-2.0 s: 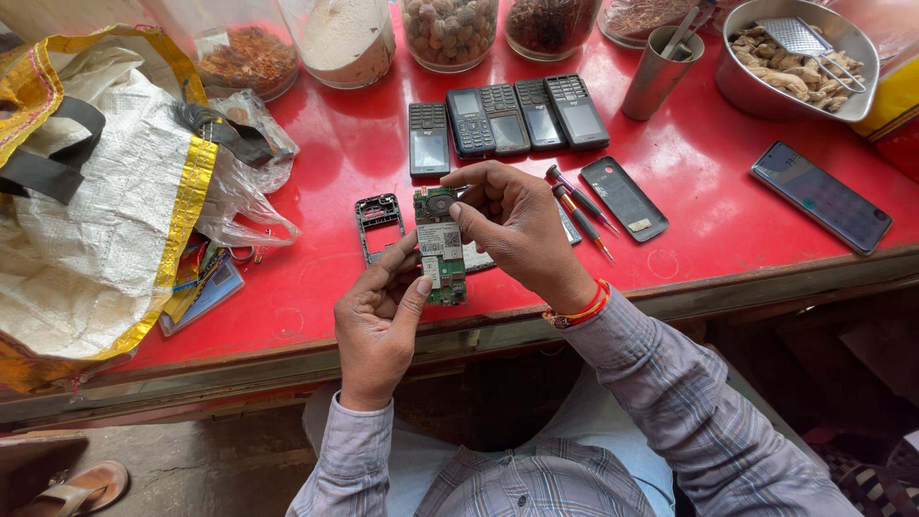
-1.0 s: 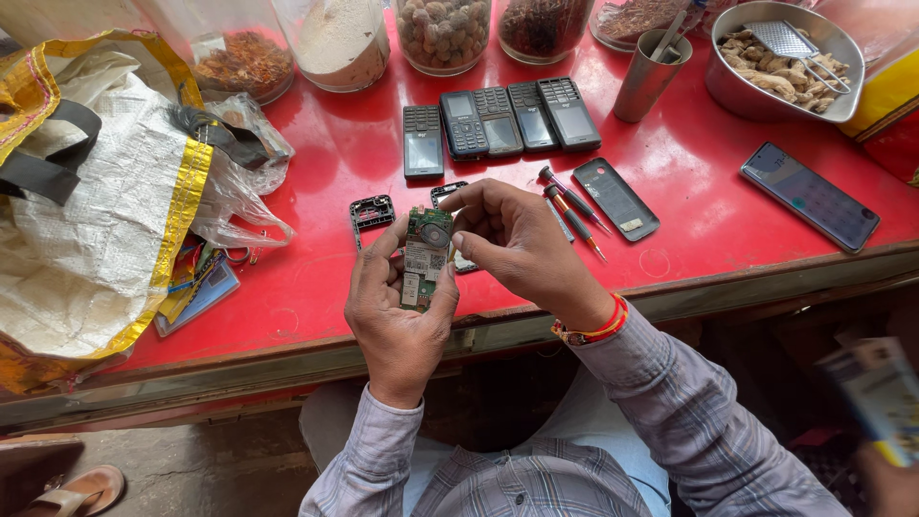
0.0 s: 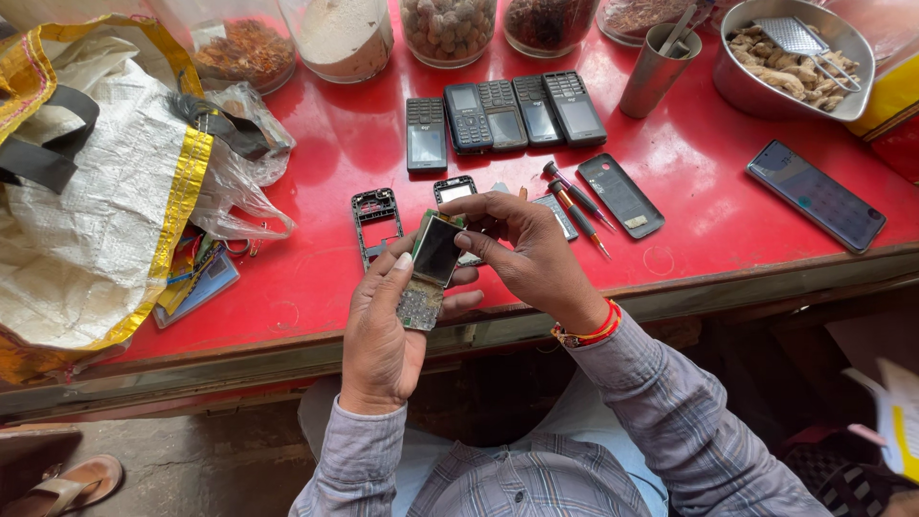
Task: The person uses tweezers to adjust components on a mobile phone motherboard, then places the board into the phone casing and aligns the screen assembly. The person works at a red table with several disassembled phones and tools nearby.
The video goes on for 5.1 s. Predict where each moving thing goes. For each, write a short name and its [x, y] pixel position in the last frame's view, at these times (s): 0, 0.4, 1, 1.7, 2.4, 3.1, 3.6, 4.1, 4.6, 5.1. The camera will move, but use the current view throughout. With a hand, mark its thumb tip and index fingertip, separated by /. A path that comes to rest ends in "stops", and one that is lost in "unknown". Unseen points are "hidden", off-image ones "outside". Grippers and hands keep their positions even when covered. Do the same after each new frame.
phone motherboard with screen: [429, 270] [434, 275] [457, 280] [404, 280] [375, 232] [376, 236] [377, 238] [376, 241] [378, 241] [452, 246]
black phone housing frame: [378, 230] [378, 230] [378, 230] [378, 230] [378, 230] [378, 230] [378, 230] [378, 230] [364, 247] [446, 240]
left hand: [400, 260]/[432, 230] [414, 269]/[429, 229] [429, 260]/[436, 231] [383, 252]/[382, 239] [359, 193]/[360, 200] [362, 204]/[348, 201] [351, 206]/[342, 194] [361, 213]/[354, 194] [364, 215]/[357, 189] [440, 238]/[435, 206]
right hand: [457, 244]/[444, 212] [440, 346]/[429, 208] [466, 362]/[436, 218] [431, 337]/[413, 208] [411, 302]/[386, 161] [403, 299]/[375, 159] [393, 301]/[378, 169] [382, 302]/[376, 193] [380, 296]/[375, 171] [480, 264]/[487, 174]

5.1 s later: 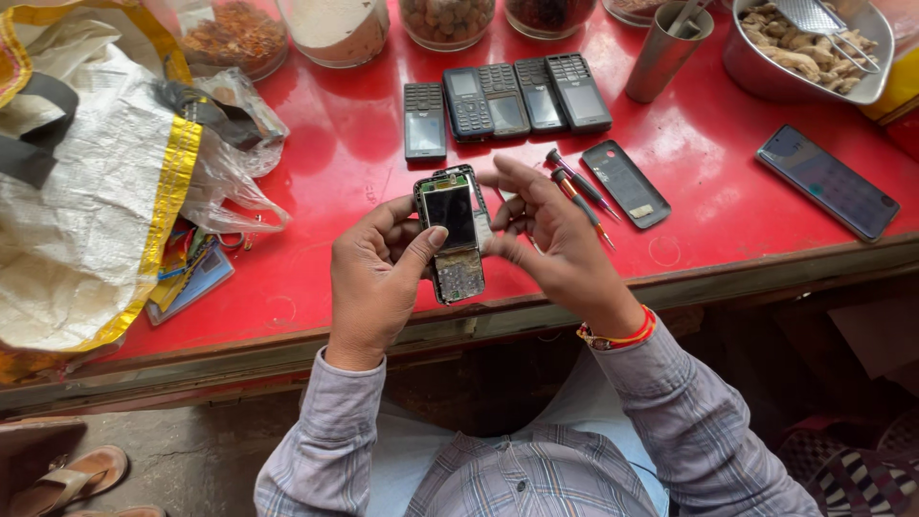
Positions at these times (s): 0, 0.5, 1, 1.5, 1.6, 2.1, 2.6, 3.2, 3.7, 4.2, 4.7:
phone motherboard with screen: [454, 237] [489, 255] [495, 250] [502, 239] [504, 236] [504, 237] [513, 231] [503, 246] [503, 251] [493, 253] [483, 247]
black phone housing frame: [451, 236] [509, 246] [512, 233] [509, 227] [509, 227] [501, 241] [477, 243] [487, 242] [485, 247] [482, 251] [474, 241]
left hand: [441, 228]/[436, 195] [475, 250]/[478, 226] [478, 248]/[469, 225] [477, 244]/[475, 217] [477, 242]/[474, 216] [463, 232]/[463, 213] [449, 240]/[429, 184] [468, 240]/[465, 193] [483, 246]/[465, 200] [472, 235]/[466, 210] [461, 236]/[450, 226]
right hand: [484, 256]/[490, 161] [509, 235]/[502, 219] [489, 264]/[514, 198] [491, 262]/[506, 193] [492, 261]/[507, 191] [499, 245]/[497, 196] [524, 216]/[498, 201] [509, 238]/[491, 208] [510, 241]/[493, 207] [492, 257]/[483, 212] [477, 260]/[481, 203]

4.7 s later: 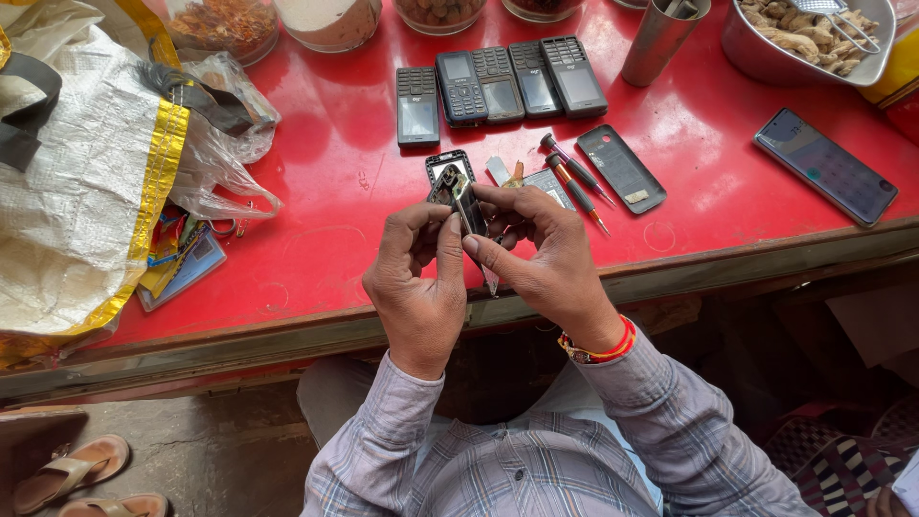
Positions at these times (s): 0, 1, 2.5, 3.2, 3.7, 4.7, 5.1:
black phone housing frame: [457, 218] [457, 220] [456, 230] [460, 237] [461, 240] [459, 235] [461, 229]
left hand: [454, 222]/[444, 212] [460, 232]/[434, 181] [443, 214]/[428, 183] [446, 211]/[428, 175] [447, 213]/[433, 186] [441, 212]/[433, 191] [436, 209]/[435, 189]
right hand: [471, 246]/[475, 188] [468, 241]/[472, 181] [461, 248]/[468, 183] [466, 240]/[473, 185] [474, 242]/[476, 192] [459, 248]/[476, 192] [453, 246]/[475, 184]

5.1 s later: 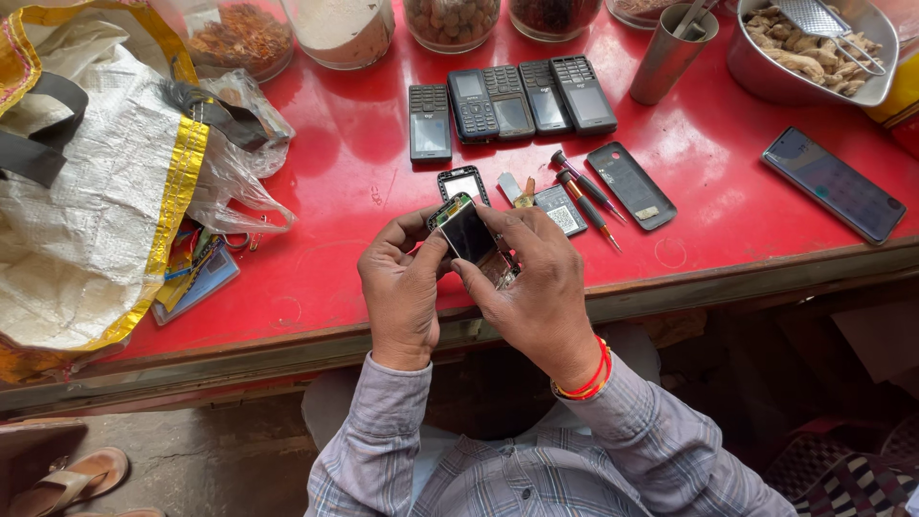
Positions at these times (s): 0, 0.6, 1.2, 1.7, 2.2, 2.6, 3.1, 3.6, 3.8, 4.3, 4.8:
phone motherboard with screen: [477, 246] [481, 243] [481, 252] [482, 255] [481, 256] [479, 252] [477, 246] [470, 244] [461, 237] stops
left hand: [440, 228]/[440, 208] [459, 246]/[443, 207] [445, 229]/[442, 201] [465, 250]/[453, 210] [478, 279]/[476, 243] [475, 274]/[472, 245] [474, 275]/[470, 253] [470, 277]/[466, 257] [462, 268]/[458, 253] [467, 265]/[455, 251] [469, 265]/[461, 254]
right hand: [457, 267]/[480, 205] [464, 264]/[478, 204] [504, 255]/[492, 232] [506, 267]/[498, 244] [497, 281]/[494, 259] [501, 280]/[493, 260] [495, 271]/[490, 256] [497, 276]/[487, 250] [524, 261]/[536, 221] [486, 304]/[488, 290] [485, 302]/[484, 287]

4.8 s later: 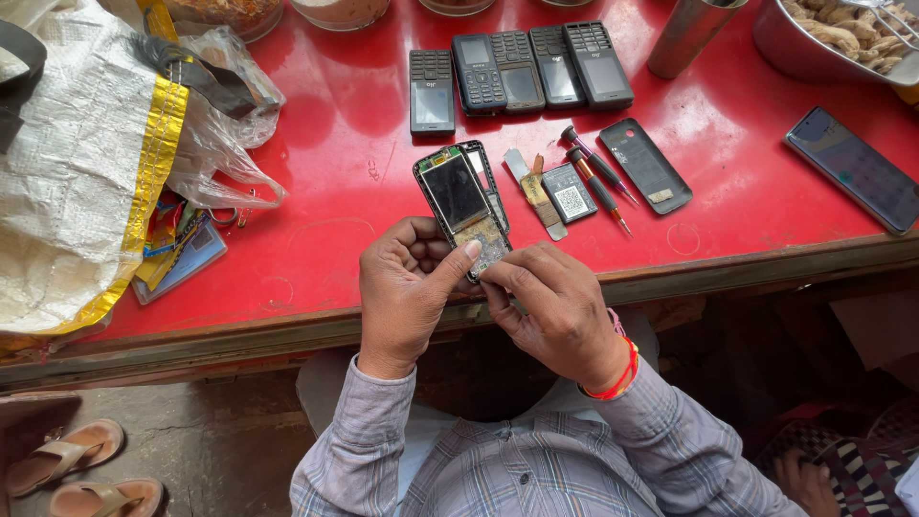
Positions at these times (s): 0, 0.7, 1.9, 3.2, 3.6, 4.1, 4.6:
right hand: [488, 283]/[488, 268] [489, 296]/[484, 280] [495, 288]/[495, 276] [500, 296]/[488, 279] [507, 284]/[508, 271] [494, 294]/[494, 283] [495, 295]/[492, 281]

